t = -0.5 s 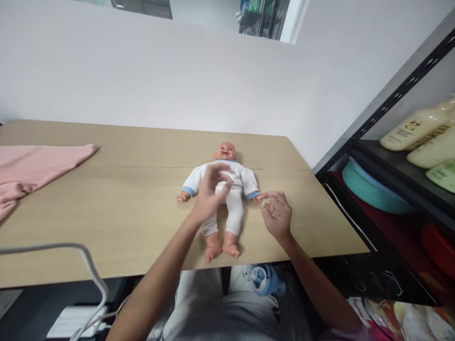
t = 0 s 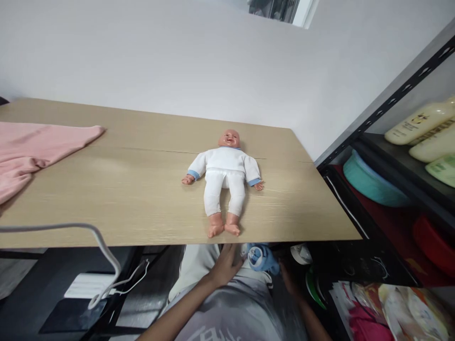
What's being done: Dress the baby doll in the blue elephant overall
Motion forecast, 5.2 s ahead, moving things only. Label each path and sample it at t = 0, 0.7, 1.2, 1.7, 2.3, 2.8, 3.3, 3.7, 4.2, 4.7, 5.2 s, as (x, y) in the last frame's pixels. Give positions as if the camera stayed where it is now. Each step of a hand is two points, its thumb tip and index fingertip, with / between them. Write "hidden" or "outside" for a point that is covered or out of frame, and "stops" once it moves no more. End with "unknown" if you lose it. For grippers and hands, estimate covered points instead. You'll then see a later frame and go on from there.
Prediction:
blue elephant overall: (261, 259) (245, 277) (241, 187) (234, 153) (233, 154) (236, 161) (237, 160) (232, 164) (234, 173) (231, 166) (235, 168)
left hand: (246, 259)/(247, 245) (211, 293)/(211, 282) (244, 170)/(244, 144) (232, 120)/(220, 91) (231, 128)/(221, 127) (227, 139)/(227, 137) (222, 133)/(223, 130) (233, 132)/(234, 128) (228, 143)/(234, 142) (219, 147)/(217, 152) (208, 170)/(218, 163)
right hand: (280, 258)/(272, 256) (262, 267)/(260, 268) (257, 167)/(255, 162) (245, 143)/(252, 142) (242, 150)/(252, 142) (243, 157)/(248, 150) (245, 148)/(257, 144) (236, 169)/(236, 159) (242, 176)/(228, 159) (241, 170)/(229, 160) (242, 174)/(229, 164)

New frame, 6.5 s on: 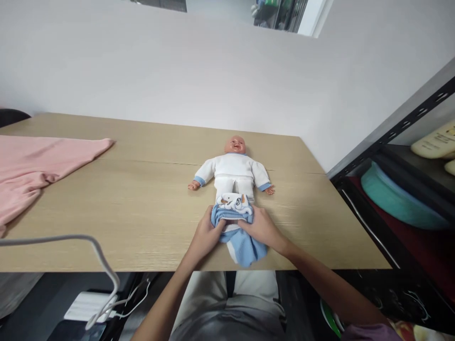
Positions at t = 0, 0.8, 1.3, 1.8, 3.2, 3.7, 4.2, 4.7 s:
blue elephant overall: (237, 227) (232, 240) (232, 222) (231, 218) (244, 221) (245, 221) (241, 218) (242, 213)
left hand: (226, 216)/(224, 212) (218, 230)/(218, 224) (215, 219)/(219, 212) (208, 207)/(213, 207) (240, 221)/(245, 220) (243, 210)/(243, 213) (235, 212)/(239, 212) (239, 209)/(244, 211)
right hand: (238, 220)/(236, 210) (229, 234)/(227, 215) (233, 225)/(229, 216) (249, 211)/(250, 206) (258, 226)/(249, 222) (267, 237)/(247, 224) (261, 229)/(247, 224) unknown

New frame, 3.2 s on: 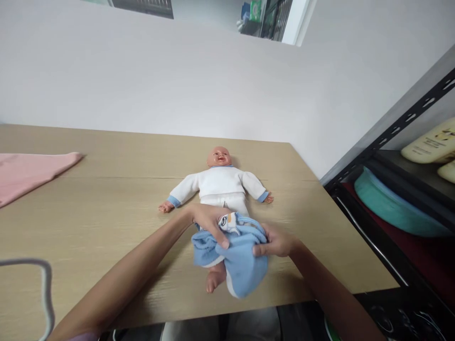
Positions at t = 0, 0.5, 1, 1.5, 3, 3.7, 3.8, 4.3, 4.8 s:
blue elephant overall: (235, 248) (236, 249) (231, 244) (231, 237) (234, 257) (231, 244) (231, 244) (226, 239) (221, 231)
left hand: (228, 253)/(235, 247) (231, 237)/(234, 237) (223, 239)/(229, 235) (227, 236)/(234, 233) (235, 258)/(242, 236) (242, 248)/(235, 239) (244, 249)/(234, 238) (244, 239)/(233, 225) (218, 225)/(219, 221)
right hand: (251, 256)/(241, 247) (261, 273)/(238, 250) (254, 258)/(239, 248) unknown

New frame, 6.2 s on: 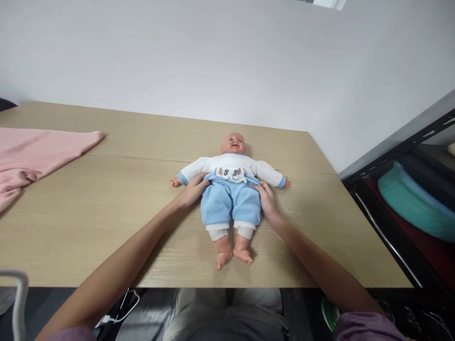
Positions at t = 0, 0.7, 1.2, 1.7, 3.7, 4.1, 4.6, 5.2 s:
left hand: (214, 180)/(214, 179) (220, 180)/(215, 178) (213, 184)/(213, 185) (210, 171)/(215, 170) (209, 172)/(207, 178) (208, 171)/(208, 176) (206, 167)/(206, 170) (204, 171)/(204, 172)
right hand: (253, 184)/(250, 185) (246, 186)/(250, 183) (254, 184)/(253, 188) (258, 177)/(252, 176) (256, 183)/(259, 188) (260, 171)/(258, 177) (244, 165)/(247, 158) (202, 171)/(192, 171)

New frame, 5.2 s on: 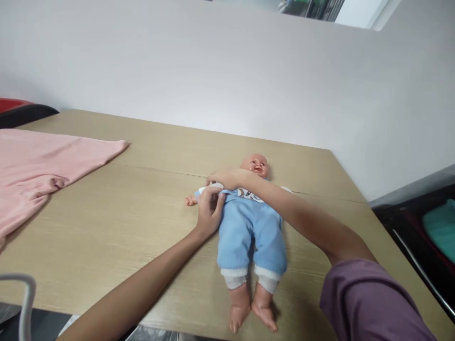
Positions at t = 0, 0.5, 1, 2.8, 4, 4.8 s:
right hand: (218, 189)/(209, 189) (232, 180)/(219, 172) (228, 189)/(228, 187) (248, 185)/(252, 185) (288, 196)/(284, 191) (291, 194)/(298, 187)

